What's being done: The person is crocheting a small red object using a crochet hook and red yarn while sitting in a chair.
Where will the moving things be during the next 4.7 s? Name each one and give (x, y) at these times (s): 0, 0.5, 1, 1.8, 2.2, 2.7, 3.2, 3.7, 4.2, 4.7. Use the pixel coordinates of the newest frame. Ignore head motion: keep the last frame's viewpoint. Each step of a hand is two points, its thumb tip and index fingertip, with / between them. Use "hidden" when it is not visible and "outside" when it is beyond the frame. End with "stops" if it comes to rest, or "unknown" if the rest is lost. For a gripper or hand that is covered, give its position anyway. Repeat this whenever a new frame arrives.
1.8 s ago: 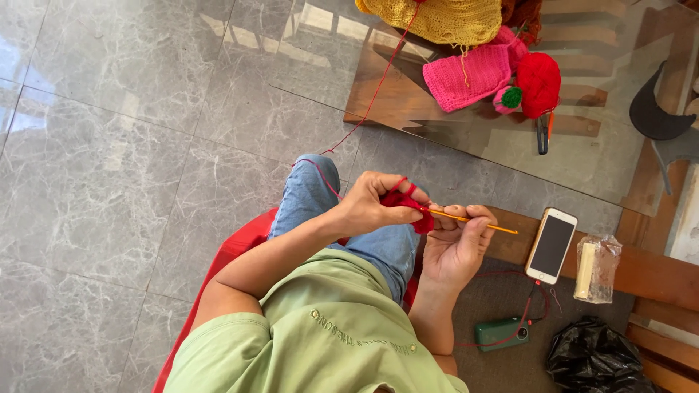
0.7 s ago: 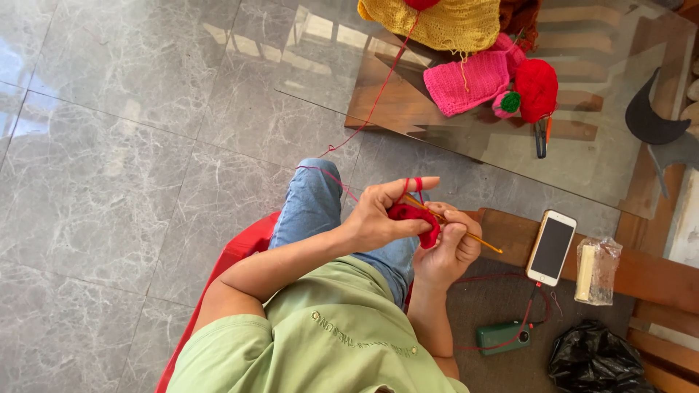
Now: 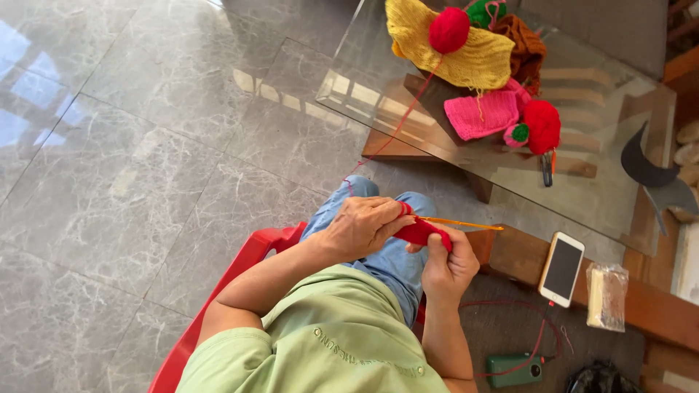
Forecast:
orange crochet hook: (459, 223) (394, 227) (386, 220) (391, 240) (405, 262) (396, 283) (418, 308) (375, 313) (410, 286) (417, 263)
small red crochet piece: (418, 230) (368, 235) (358, 230) (355, 245) (356, 261) (354, 250) (395, 258) (345, 270) (359, 270) (359, 267)
left hand: (411, 220)/(393, 226) (360, 225)/(342, 236) (352, 222)/(335, 235) (345, 235)/(340, 250) (355, 248)/(351, 252) (363, 252)/(368, 218) (332, 246)/(317, 257) (350, 280)/(327, 185) (360, 281)/(344, 189) (355, 270)/(349, 199)
right hand: (432, 232)/(424, 230) (401, 227)/(378, 229) (445, 325)/(419, 284) (375, 354)/(361, 329) (373, 250)/(371, 237) (374, 252)/(371, 244) (411, 280)/(409, 284) (367, 291)/(356, 292) (396, 276)/(395, 271) (407, 260)/(401, 253)

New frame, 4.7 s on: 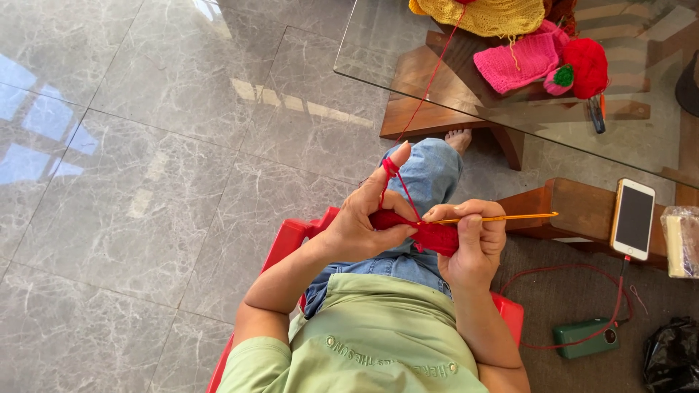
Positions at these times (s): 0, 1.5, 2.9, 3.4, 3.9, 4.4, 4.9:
orange crochet hook: (488, 219) (445, 262) (450, 254) (465, 241) (490, 255) (461, 242) (457, 234)
small red crochet piece: (421, 231) (397, 231) (406, 232) (413, 236) (404, 245) (409, 240) (396, 237)
left hand: (417, 235)/(405, 148) (422, 239)/(412, 153) (424, 233)/(411, 158) (421, 240)/(421, 163) (408, 238)/(426, 184) (421, 235)/(430, 183) (408, 228)/(412, 212)
right hand: (476, 217)/(465, 211) (424, 236)/(428, 236) (423, 237)/(423, 230) (441, 235)/(432, 226) (469, 253)/(453, 242) (443, 233)/(438, 230) (435, 238)/(437, 217)

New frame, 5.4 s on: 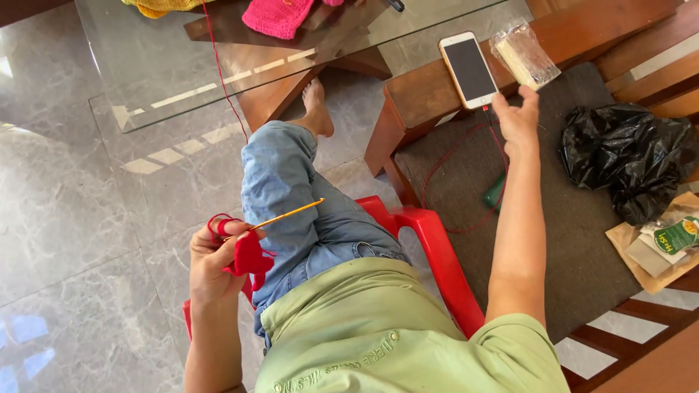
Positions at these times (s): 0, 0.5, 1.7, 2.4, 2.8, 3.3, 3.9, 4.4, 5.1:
orange crochet hook: (282, 216) (274, 227) (292, 233) (311, 217) (307, 232) (310, 239) (309, 235) (315, 227) (334, 218)
small red crochet piece: (248, 257) (239, 268) (262, 262) (275, 245) (267, 251) (282, 255) (280, 252) (291, 251) (286, 290)
left hand: (248, 238)/(244, 228) (240, 248)/(234, 238) (271, 250)/(238, 211) (286, 241)/(209, 201) (287, 241)/(221, 203) (294, 258)/(221, 200) (292, 251)/(225, 202) (292, 257)/(248, 201) (279, 269)/(282, 212)
right hand: (498, 93)/(527, 86) (483, 94)/(517, 83) (273, 244)/(267, 239) (297, 219)/(293, 221) (295, 235)/(288, 228) (308, 252)/(295, 240) (300, 245)/(292, 235) (318, 236)/(304, 231) (344, 218)/(331, 224)

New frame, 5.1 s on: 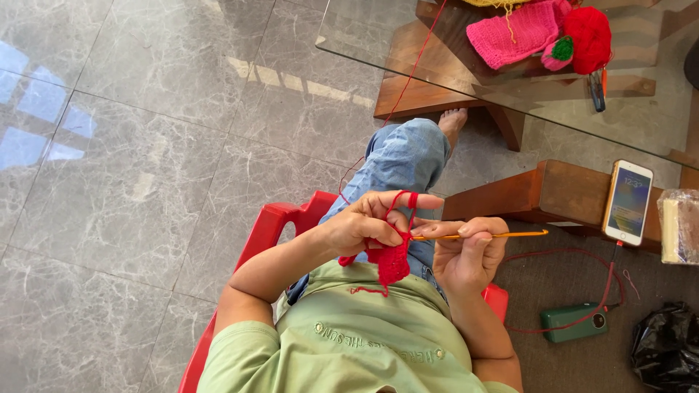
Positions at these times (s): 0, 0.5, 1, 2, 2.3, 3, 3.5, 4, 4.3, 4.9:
orange crochet hook: (478, 236) (444, 253) (459, 217) (473, 220) (474, 226) (468, 215) (471, 238) (430, 253) (433, 250) (443, 246)
small red crochet piece: (391, 259) (399, 233) (422, 237) (412, 234) (411, 235) (410, 232) (409, 230) (396, 227) stops
left hand: (401, 239)/(435, 198) (421, 233)/(414, 181) (429, 242)/(438, 187) (406, 229)/(423, 212) (403, 229)/(417, 218) (405, 226)/(418, 218) (402, 224)/(417, 213) (418, 227)/(423, 197) (421, 241)/(426, 177) (421, 235)/(423, 177)
right hand: (491, 242)/(469, 237) (426, 242)/(425, 231) (475, 216)/(452, 213) (487, 219)/(466, 220) (482, 224)/(463, 223) (481, 212)/(460, 214) (466, 233)/(448, 229) (413, 241)/(417, 229) (418, 256)/(420, 239) (429, 255)/(425, 232)

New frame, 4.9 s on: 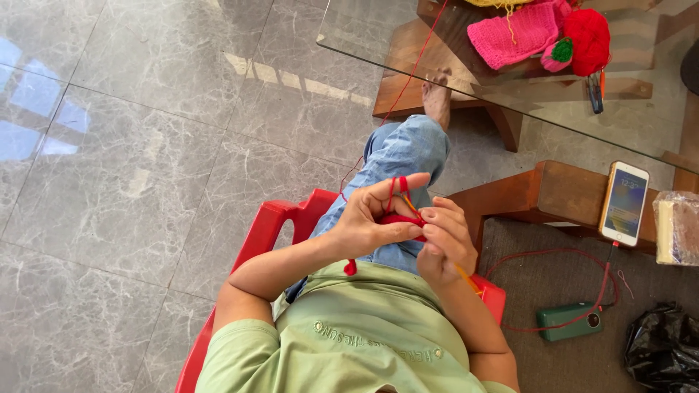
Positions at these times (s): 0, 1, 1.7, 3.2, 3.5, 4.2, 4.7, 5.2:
orange crochet hook: (443, 245) (455, 224) (478, 249) (474, 259) (481, 266) (450, 254) (459, 255) (483, 261)
small red crochet piece: (402, 224) (413, 227) (446, 279) (415, 238) (409, 238) (411, 238) (416, 239) (389, 250)
left hand: (422, 234)/(425, 176) (419, 226)/(428, 196) (404, 219)/(383, 221) (416, 252)/(405, 152) (415, 242)/(414, 157) (425, 240)/(416, 169) (418, 243)/(413, 157) (393, 237)/(427, 184)
right hand: (430, 253)/(426, 231) (457, 220)/(438, 218) (493, 240)/(470, 249) (476, 271)/(453, 249) (482, 271)/(460, 254) (439, 255)/(433, 237) (454, 265)/(442, 242) (487, 266)/(464, 252)

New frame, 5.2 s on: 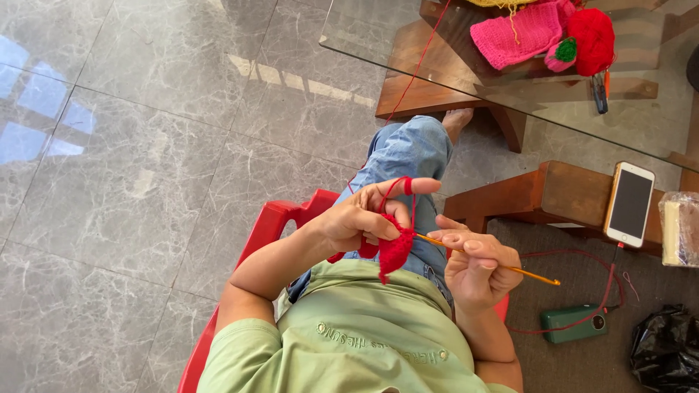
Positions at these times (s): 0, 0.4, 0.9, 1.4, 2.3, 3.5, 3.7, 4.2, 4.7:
orange crochet hook: (487, 260) (477, 240) (464, 255) (514, 245) (507, 227) (511, 279) (482, 276) (522, 295) (524, 260)
small red crochet piece: (392, 249) (422, 232) (423, 222) (475, 252) (460, 245) (454, 254) (441, 231) (469, 260) (463, 259)
left hand: (397, 236)/(430, 183) (423, 235)/(425, 175) (438, 221)/(437, 170) (464, 249)/(477, 205) (449, 247)/(457, 239) (444, 242)/(448, 237) (459, 235)/(464, 197) (469, 264)/(475, 195) (472, 255)/(486, 216)
right hand: (491, 265)/(468, 251) (482, 244)/(462, 234) (453, 248)/(452, 236) (527, 246)/(506, 240) (530, 224)/(506, 219) (499, 266)/(486, 257) (467, 269)/(472, 250) (518, 307)/(509, 276) (537, 267)/(512, 249)

